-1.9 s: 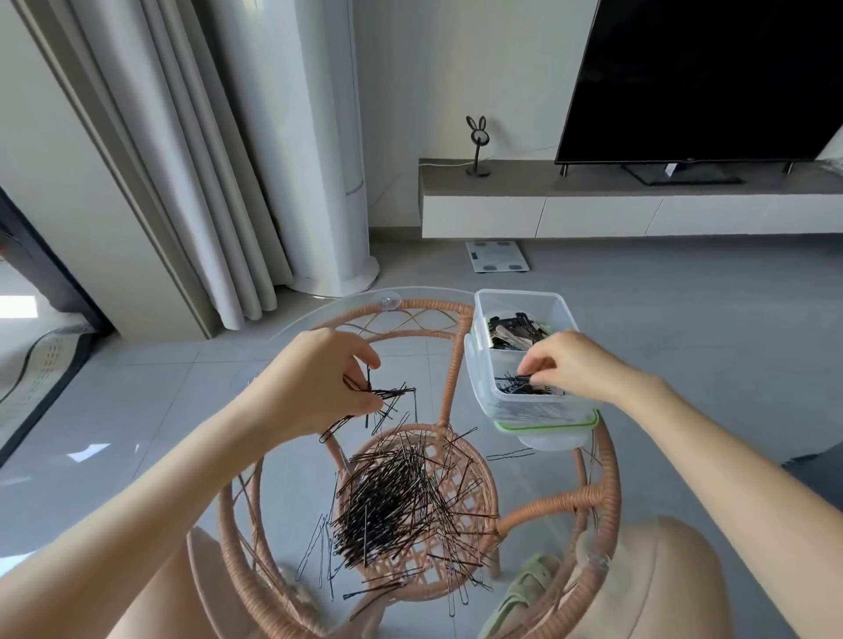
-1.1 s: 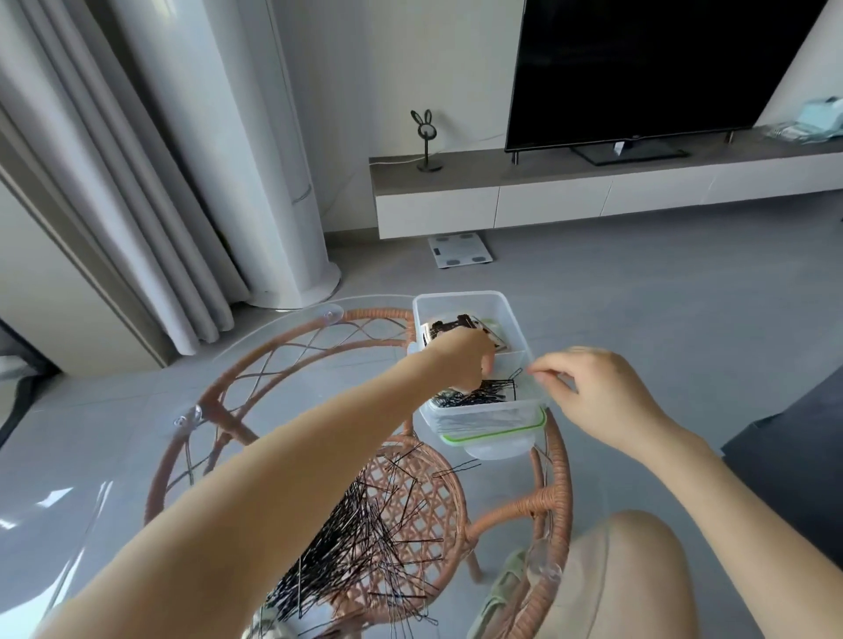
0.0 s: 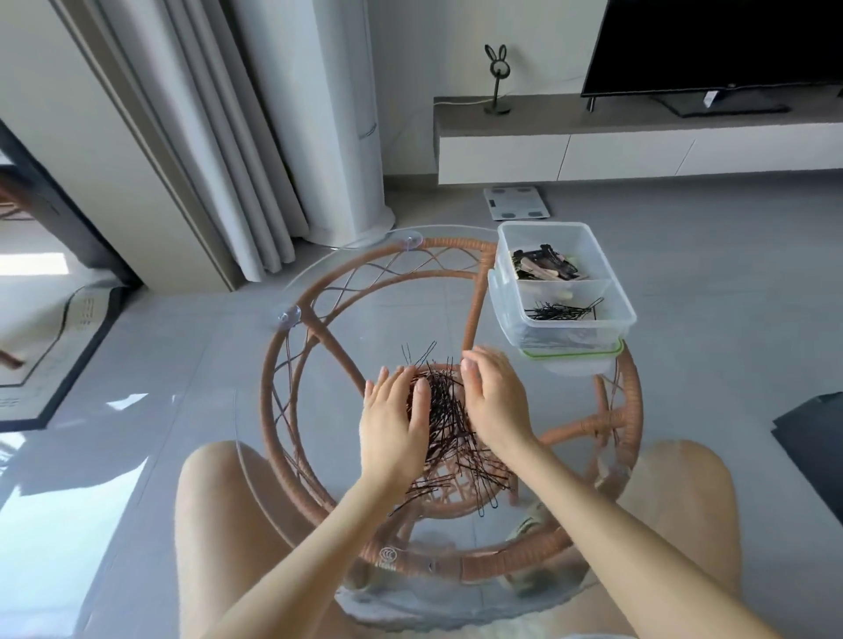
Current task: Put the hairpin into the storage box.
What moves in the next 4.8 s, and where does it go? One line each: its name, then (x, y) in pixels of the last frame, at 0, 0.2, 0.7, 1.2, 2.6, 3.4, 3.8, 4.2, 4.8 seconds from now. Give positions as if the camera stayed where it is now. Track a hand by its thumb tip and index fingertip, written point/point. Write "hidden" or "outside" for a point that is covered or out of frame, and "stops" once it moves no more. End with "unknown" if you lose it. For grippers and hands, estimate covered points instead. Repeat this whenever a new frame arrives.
bunch of black hairpins: (443, 422) (441, 424) (428, 429) (426, 416) (416, 417) (416, 417) (416, 417) (416, 417) (419, 409)
left hand: (421, 379)/(415, 365) (405, 360)/(416, 362) (428, 358)/(437, 352) (452, 506)/(416, 385) (378, 355)/(384, 348) (538, 251)/(543, 247) (567, 295)/(575, 296) (513, 292)/(513, 285) (438, 443)/(406, 371)
right hand: (463, 360)/(461, 359) (457, 356)/(438, 355) (471, 393)/(472, 384) (459, 459)/(455, 349) (478, 356)/(469, 344) (575, 295)/(561, 286) (615, 286)/(596, 278) (555, 360)/(547, 346) (432, 429)/(442, 408)

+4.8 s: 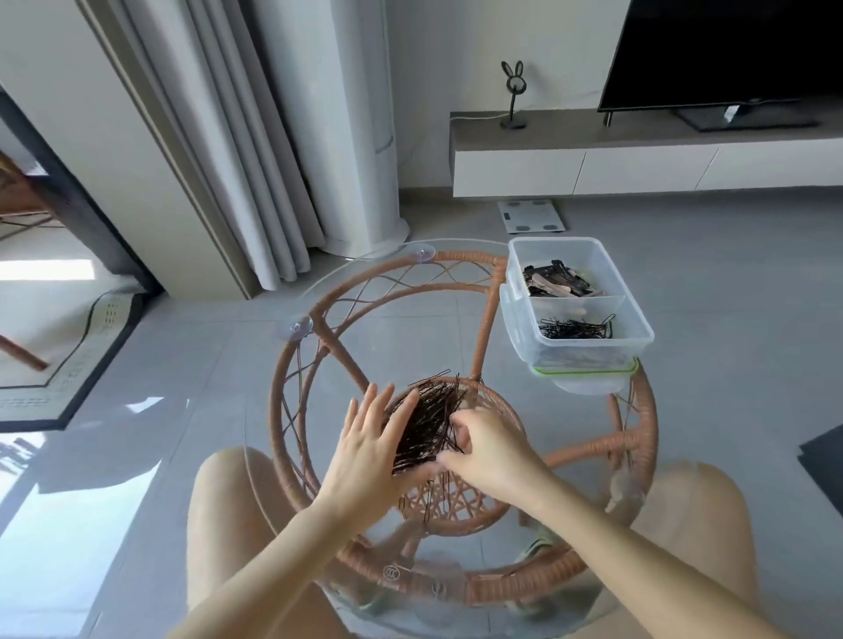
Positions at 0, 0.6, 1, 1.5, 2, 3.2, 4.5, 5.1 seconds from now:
bunch of black hairpins: (427, 424) (408, 429) (413, 424) (420, 426) (420, 426) (420, 426) (424, 435) (421, 429)
left hand: (445, 460)/(415, 385) (415, 451)/(380, 414) (396, 425)/(390, 419) (396, 388)/(387, 364) (450, 327)/(445, 316) (552, 289)/(559, 291) (439, 500)/(408, 384) (396, 433)/(390, 426)
right hand: (440, 445)/(450, 424) (421, 436)/(405, 402) (432, 413)/(422, 406) (476, 366)/(468, 354) (591, 300)/(586, 293) (594, 338)/(578, 332) (421, 498)/(433, 382) (452, 423)/(442, 406)

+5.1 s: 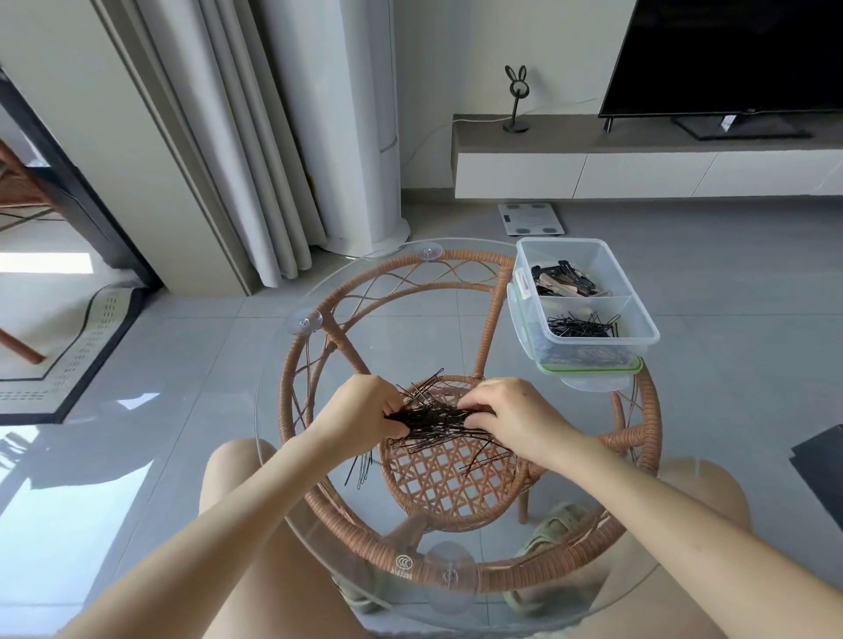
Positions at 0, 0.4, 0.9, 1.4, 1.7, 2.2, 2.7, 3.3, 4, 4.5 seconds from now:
bunch of black hairpins: (432, 422) (432, 426) (432, 426) (432, 426) (432, 426) (432, 426) (419, 419) (398, 425) (422, 427) (419, 423)
left hand: (408, 425)/(401, 418) (404, 401)/(397, 394) (429, 360)/(425, 352) (574, 296)/(555, 297) (595, 324)/(581, 302) (490, 300)/(479, 320) (406, 402)/(400, 400) (354, 443)/(360, 425) (409, 443)/(422, 386) (413, 420)/(400, 415)
right hand: (464, 416)/(453, 400) (498, 389)/(487, 375) (592, 318)/(582, 310) (658, 297)/(646, 298) (664, 321)/(657, 324) (549, 379)/(541, 383) (435, 431)/(438, 402) (421, 383)/(416, 387) (416, 460)/(437, 412) (487, 467)/(469, 457)

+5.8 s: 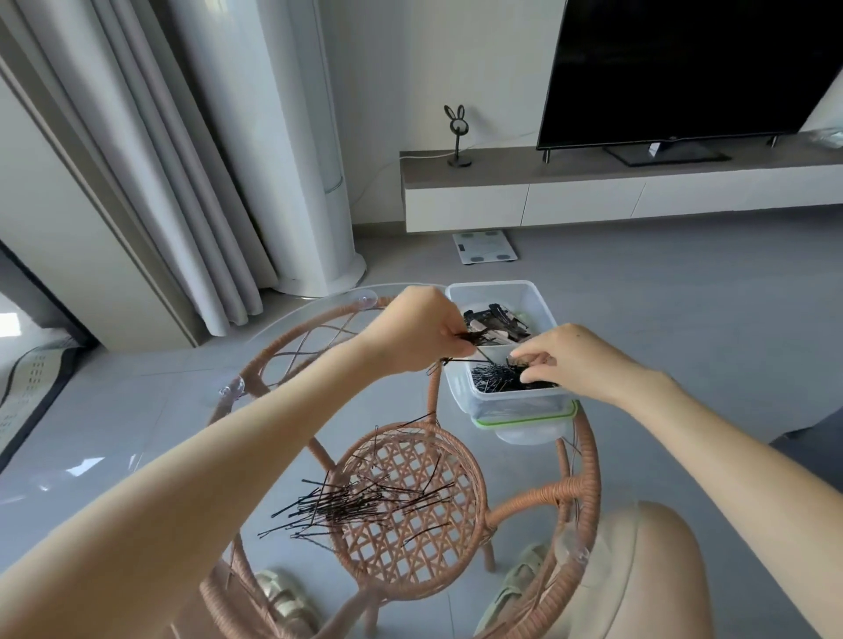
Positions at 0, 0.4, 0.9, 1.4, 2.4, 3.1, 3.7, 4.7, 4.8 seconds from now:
bunch of black hairpins: (345, 502) (345, 502) (345, 502) (362, 492) (346, 513) (334, 490) (343, 488) (360, 483) (360, 483)
left hand: (470, 341)/(459, 343) (526, 376)/(521, 355) (386, 369)/(389, 371) (325, 459)/(326, 429) (376, 567)/(353, 439) (354, 486)/(351, 465) (372, 504)/(365, 447) (413, 371)/(408, 374) (450, 348)/(438, 354)
right hand: (520, 376)/(512, 358) (575, 356)/(561, 351) (494, 432)/(478, 429) (397, 425)/(401, 404) (370, 565)/(397, 452) (366, 473)/(372, 470) (410, 423)/(417, 425) (518, 341)/(538, 356) (540, 318)/(574, 344)

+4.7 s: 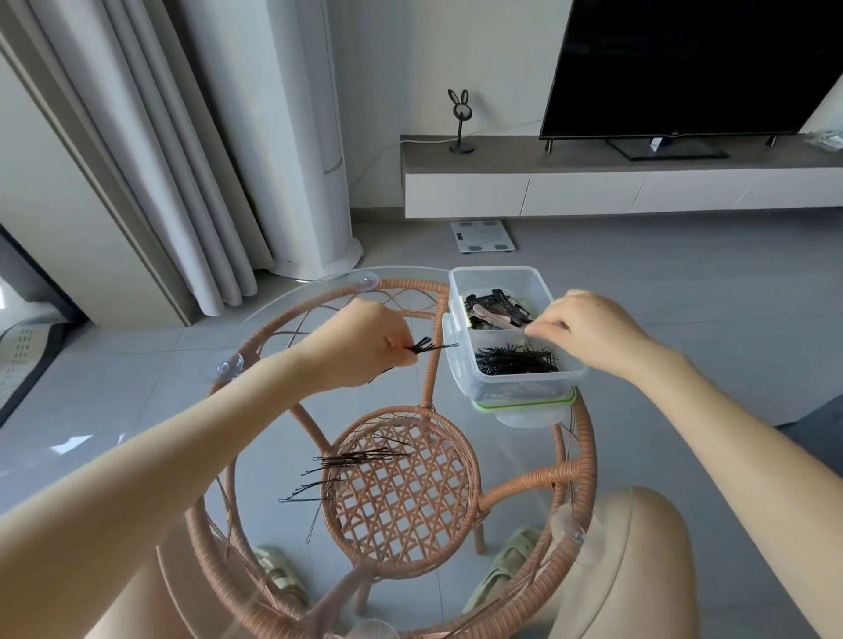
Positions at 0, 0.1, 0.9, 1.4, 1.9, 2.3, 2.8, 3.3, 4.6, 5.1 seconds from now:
bunch of black hairpins: (356, 460) (356, 460) (356, 460) (344, 463) (312, 486) (315, 487) (311, 486) (349, 446) (509, 360) (529, 360)
left hand: (418, 350)/(411, 353) (455, 329)/(442, 334) (509, 321)/(510, 335) (328, 516)/(293, 462) (332, 502)/(319, 432) (328, 487)/(328, 456) (328, 494)/(331, 444) (337, 482)/(345, 452) (402, 349)/(400, 354) (536, 339)/(525, 340)
right hand: (522, 325)/(540, 341) (545, 302)/(578, 330) (561, 323)/(586, 364) (397, 422)/(394, 395) (366, 465)/(361, 420) (340, 487)/(342, 471) (361, 463)/(353, 458) (393, 434)/(405, 444) (508, 353)/(519, 358) (577, 339)/(580, 354)

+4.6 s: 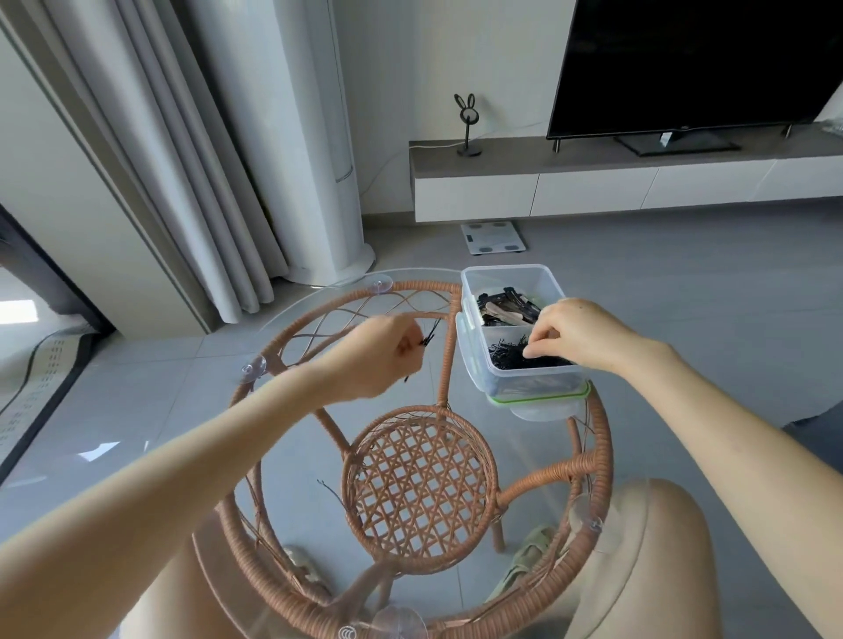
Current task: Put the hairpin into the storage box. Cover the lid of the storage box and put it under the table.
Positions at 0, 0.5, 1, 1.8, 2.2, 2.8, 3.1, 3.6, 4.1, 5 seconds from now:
bunch of black hairpins: (522, 353) (541, 352) (541, 352) (541, 352) (541, 352) (453, 412) (436, 439) (436, 439) (436, 439) hidden
clear plastic storage box: (520, 332) (520, 332) (520, 332) (520, 332) (526, 333) (405, 401) (389, 438) stops
clear lid with green rim and flower print: (524, 365) (524, 365) (524, 365) (524, 365) (524, 365) (524, 365) (524, 365) (520, 348) (407, 331) (384, 423)
left hand: (418, 346)/(416, 351) (548, 334)/(538, 336) (425, 395)/(426, 393) (499, 347)/(493, 349) (493, 307)/(484, 319) (358, 316)/(362, 301) (354, 376)/(356, 351) (343, 378)/(352, 351) (261, 303)/(316, 335) (299, 398)/(282, 415)
right hand: (521, 349)/(531, 354) (589, 333)/(592, 348) (550, 362)/(545, 372) (560, 393)/(557, 399) (559, 351)/(567, 365) (491, 377)/(476, 367) (483, 360)/(484, 356) (538, 417)/(540, 409) (508, 303)/(496, 298) (460, 389)/(480, 398)

